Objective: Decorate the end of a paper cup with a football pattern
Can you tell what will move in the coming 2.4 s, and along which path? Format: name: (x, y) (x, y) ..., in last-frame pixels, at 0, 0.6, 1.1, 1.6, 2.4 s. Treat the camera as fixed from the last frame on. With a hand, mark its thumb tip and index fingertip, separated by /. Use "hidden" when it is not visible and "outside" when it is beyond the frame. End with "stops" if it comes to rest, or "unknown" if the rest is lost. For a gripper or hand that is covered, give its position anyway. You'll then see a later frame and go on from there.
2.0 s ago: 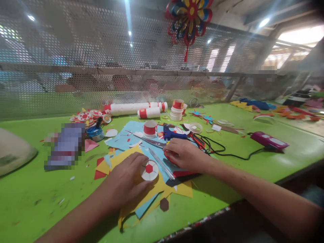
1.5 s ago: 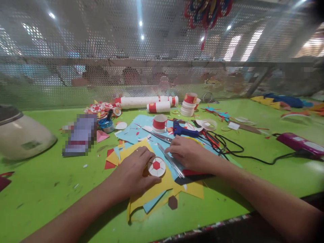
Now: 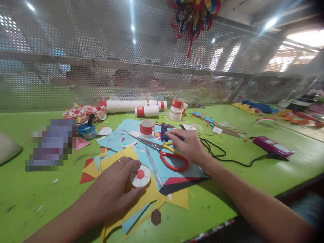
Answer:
paper cup with football pattern: (140, 176) (140, 172) (111, 141) (116, 144) (135, 163)
left hand: (143, 183)/(141, 175) (143, 180)/(141, 166) (119, 145)/(112, 134) (123, 151)/(114, 137) (138, 173)/(136, 156)
right hand: (169, 135)/(164, 137) (178, 124)/(177, 126) (170, 133)/(168, 132) (168, 136)/(165, 135) (176, 129)/(170, 126)

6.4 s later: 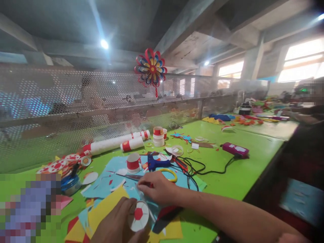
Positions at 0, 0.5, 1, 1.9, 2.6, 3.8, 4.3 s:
paper cup with football pattern: hidden hidden (138, 206) hidden (134, 209) (135, 212) (133, 213)
right hand: (138, 188)/(137, 190) (136, 205)/(132, 187) (138, 198)/(134, 189) (136, 199)/(133, 192) (144, 178)/(143, 180) (143, 193)/(142, 200) (142, 191)/(140, 197)

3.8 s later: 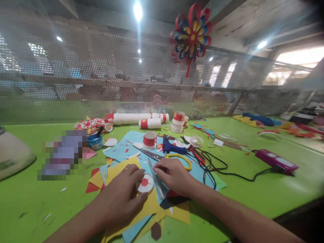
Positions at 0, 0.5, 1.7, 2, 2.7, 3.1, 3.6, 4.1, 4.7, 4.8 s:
left hand: (145, 190)/(145, 185) (147, 191)/(145, 185) (146, 190)/(147, 180) (145, 190)/(145, 185) (145, 192)/(146, 173) (146, 191)/(147, 177) (145, 191)/(148, 176) (147, 192)/(144, 174) (144, 193)/(143, 183) (144, 195)/(144, 180)
right hand: (155, 169)/(153, 175) (154, 168)/(151, 172) (161, 156)/(159, 159) (161, 158)/(157, 160) (158, 168)/(152, 161) (162, 166)/(154, 159) (157, 172)/(152, 167) (159, 169)/(158, 173) (157, 166)/(160, 174) (157, 166)/(159, 173)

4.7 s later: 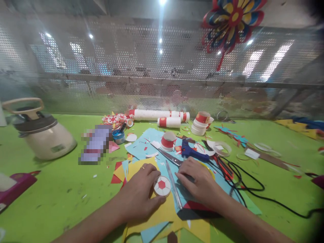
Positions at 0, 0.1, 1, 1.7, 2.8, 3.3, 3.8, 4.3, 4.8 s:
left hand: (163, 197)/(162, 186) (162, 199)/(163, 184) (161, 199)/(165, 176) (162, 194)/(164, 184) (164, 196)/(163, 182) (164, 195)/(163, 181) (163, 194)/(162, 182) (163, 193)/(164, 183) (164, 193)/(163, 176)
right hand: (178, 173)/(180, 181) (178, 173)/(179, 180) (178, 172)/(175, 175) (181, 168)/(178, 173) (194, 152)/(191, 155) (188, 158)/(186, 161) (186, 162)/(184, 164) stops

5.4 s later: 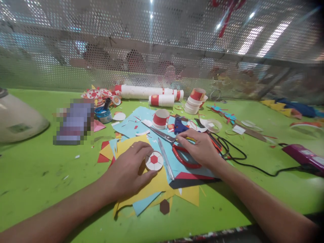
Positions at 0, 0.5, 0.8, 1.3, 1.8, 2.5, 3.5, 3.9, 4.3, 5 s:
clear pen: (166, 159) (166, 159) (166, 159) (166, 159) (172, 158) (181, 141) (170, 157) (179, 145) (198, 131) (181, 146)
left hand: (155, 169)/(154, 155) (154, 169)/(155, 157) (154, 170)/(156, 161) (155, 168)/(156, 156) (155, 170)/(154, 157) (154, 168)/(154, 159) (153, 171)/(152, 158) (152, 171)/(151, 160) (152, 171)/(152, 160) (155, 172)/(153, 163)
right hand: (180, 138)/(177, 141) (180, 138)/(177, 142) (181, 136)/(178, 139) (172, 151)/(167, 151) (173, 151)/(168, 153) (177, 144)/(171, 136) (174, 153)/(164, 152) (178, 143)/(174, 139) (190, 128)/(188, 134) (174, 146)/(167, 142)

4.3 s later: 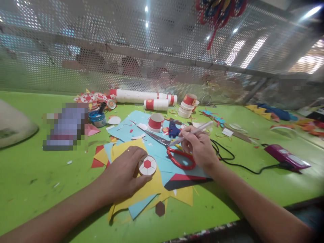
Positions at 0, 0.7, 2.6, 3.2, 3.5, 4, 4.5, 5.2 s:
clear pen: (191, 134) (175, 148) (165, 171) stops
small blue paint jar: (98, 119) (98, 119) (104, 110) (153, 136) (150, 140) (157, 145) (157, 146) (158, 142)
black-handled paint applicator: (102, 109) (102, 109) (111, 100) (168, 124) (162, 129) (170, 133) (171, 133) (175, 128)
left hand: (148, 173)/(148, 163) (151, 174)/(148, 166) (147, 177)/(149, 167) (148, 177)/(151, 158) (149, 176)/(149, 162) (151, 177)/(149, 163) (154, 151)/(149, 140) (161, 152)/(159, 138)
right hand: (184, 131)/(182, 137) (169, 148)/(162, 144) (101, 106)/(106, 102) (150, 140)/(152, 125) (147, 144)/(150, 132) (157, 152)/(155, 129) (164, 137)/(163, 130) (167, 128)/(168, 129)

